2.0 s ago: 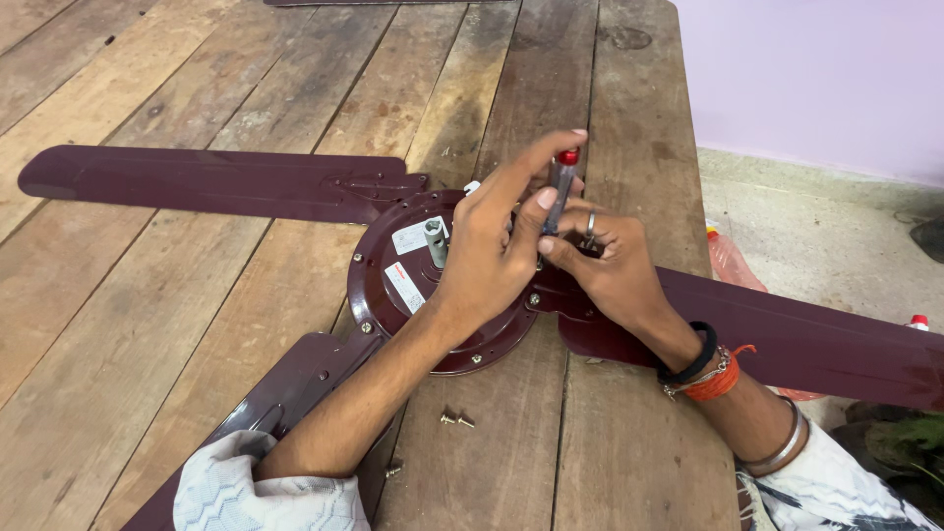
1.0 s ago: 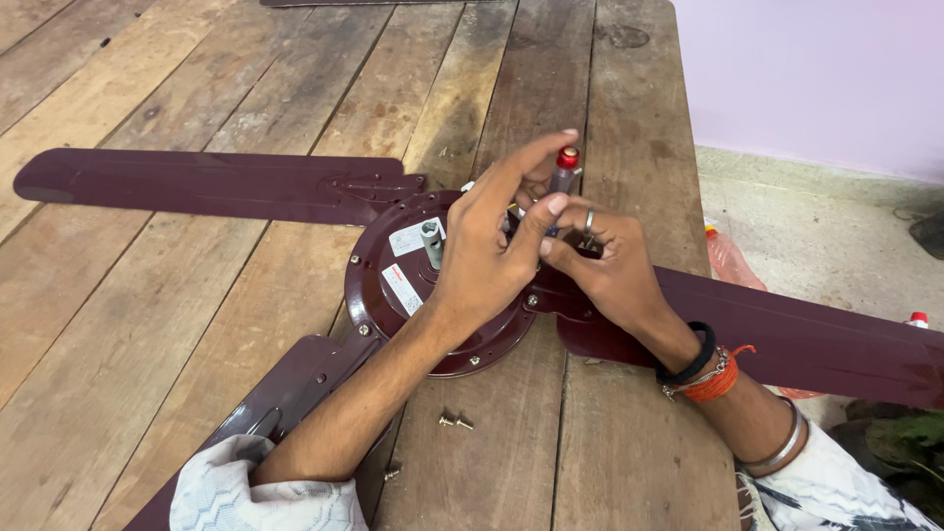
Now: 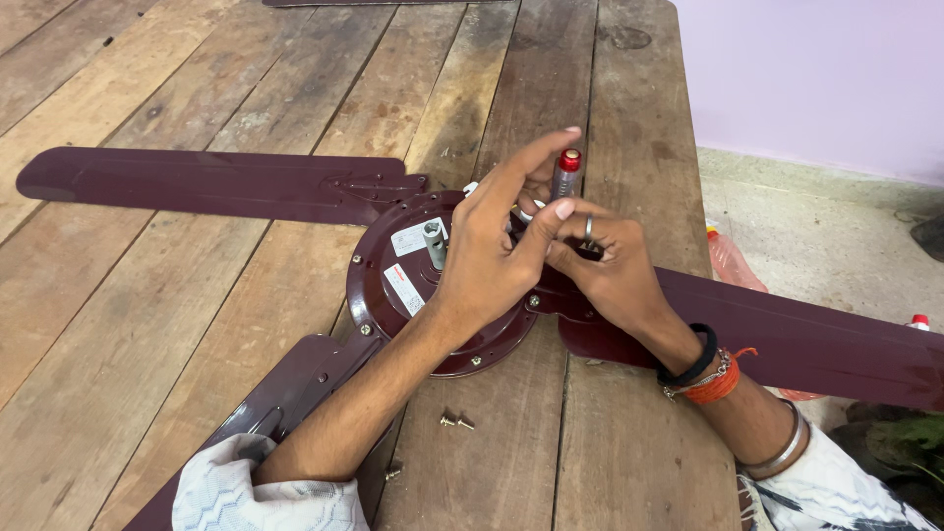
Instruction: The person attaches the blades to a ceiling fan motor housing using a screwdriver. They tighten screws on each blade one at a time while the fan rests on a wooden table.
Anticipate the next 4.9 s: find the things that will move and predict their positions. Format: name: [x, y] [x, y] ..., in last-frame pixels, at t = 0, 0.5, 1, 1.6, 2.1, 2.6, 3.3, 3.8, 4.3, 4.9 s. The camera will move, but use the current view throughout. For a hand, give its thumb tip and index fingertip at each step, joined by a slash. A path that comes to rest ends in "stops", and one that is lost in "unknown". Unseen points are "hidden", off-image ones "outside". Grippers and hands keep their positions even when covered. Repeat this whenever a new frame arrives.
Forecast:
clear screwdriver with red cap: [559, 198] [565, 198] [564, 205] [575, 209] [568, 212] [568, 208] [557, 195] [552, 194] [565, 205] [571, 207]
left hand: [575, 202]/[569, 132] [571, 204]/[571, 134] [577, 212]/[571, 137] [577, 223]/[584, 144] [584, 225]/[580, 148] [585, 217]/[580, 140] [566, 205]/[566, 125] [568, 198]/[565, 134] [574, 208]/[578, 142] [588, 222]/[579, 152]
right hand: [541, 249]/[533, 233] [549, 251]/[544, 235] [540, 248]/[539, 240] [542, 245]/[547, 242] [537, 247]/[543, 242] [542, 247]/[544, 240] [538, 247]/[527, 217] [540, 251]/[532, 222] [545, 244]/[550, 251] [542, 249]/[551, 250]

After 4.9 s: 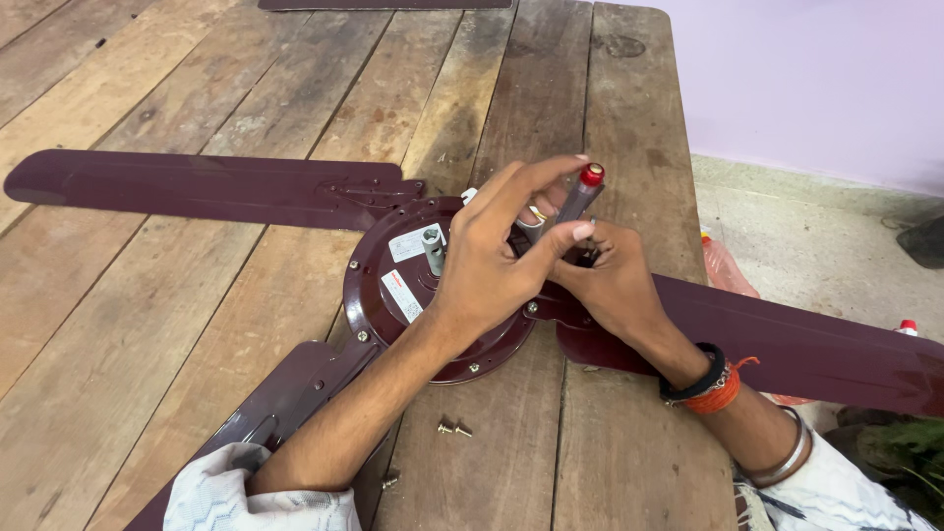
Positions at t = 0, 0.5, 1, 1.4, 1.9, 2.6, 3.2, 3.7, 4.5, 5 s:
clear screwdriver with red cap: [569, 214] [560, 221] [546, 204] [551, 209] [554, 209] [558, 234] [545, 235] [555, 244] [566, 244] [563, 239]
left hand: [587, 229]/[579, 160] [569, 215]/[566, 150] [557, 195]/[563, 135] [566, 212]/[566, 148] [572, 220]/[562, 143] [553, 212]/[565, 159] [587, 236]/[569, 165] [575, 231]/[579, 177] [603, 257]/[590, 187] [591, 240]/[582, 184]
right hand: [540, 255]/[549, 256] [537, 255]/[543, 257] [541, 254]/[536, 249] [543, 254]/[544, 252] [541, 255]/[547, 260] [539, 291]/[540, 282] [531, 293]/[542, 282] [537, 295]/[531, 268] [539, 298]/[540, 286] [537, 296]/[541, 280]

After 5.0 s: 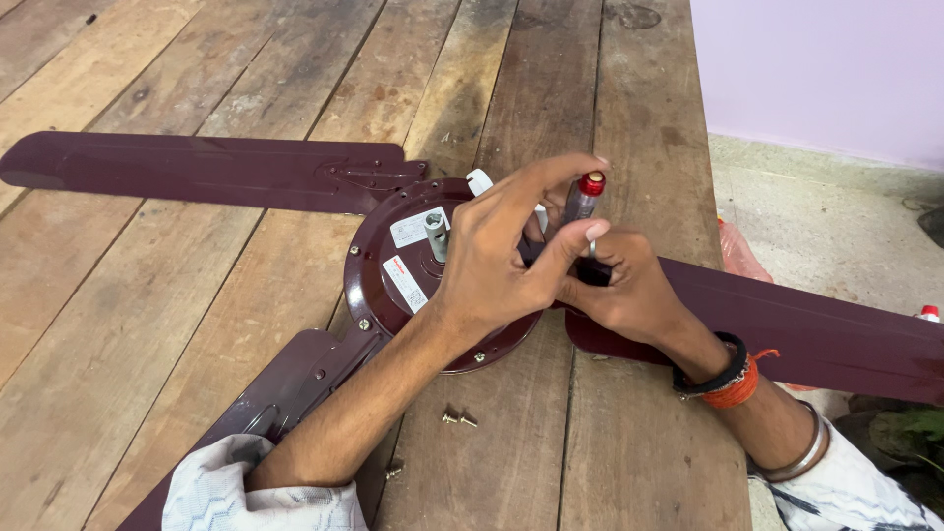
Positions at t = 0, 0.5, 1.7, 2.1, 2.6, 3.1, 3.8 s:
clear screwdriver with red cap: [572, 224] [571, 225] [580, 220] [568, 225] [569, 227] [553, 208] [551, 205]
left hand: [603, 225]/[594, 164] [608, 235]/[583, 164] [601, 227]/[600, 158] [607, 224]/[575, 170] [608, 237]/[576, 163] [577, 207]/[550, 151] [570, 201]/[551, 143]
right hand: [544, 284]/[549, 267] [550, 281]/[549, 267] [553, 278]/[553, 267] [553, 279]/[558, 269] [557, 284]/[561, 268] [545, 303]/[545, 283] [558, 290]/[543, 279]

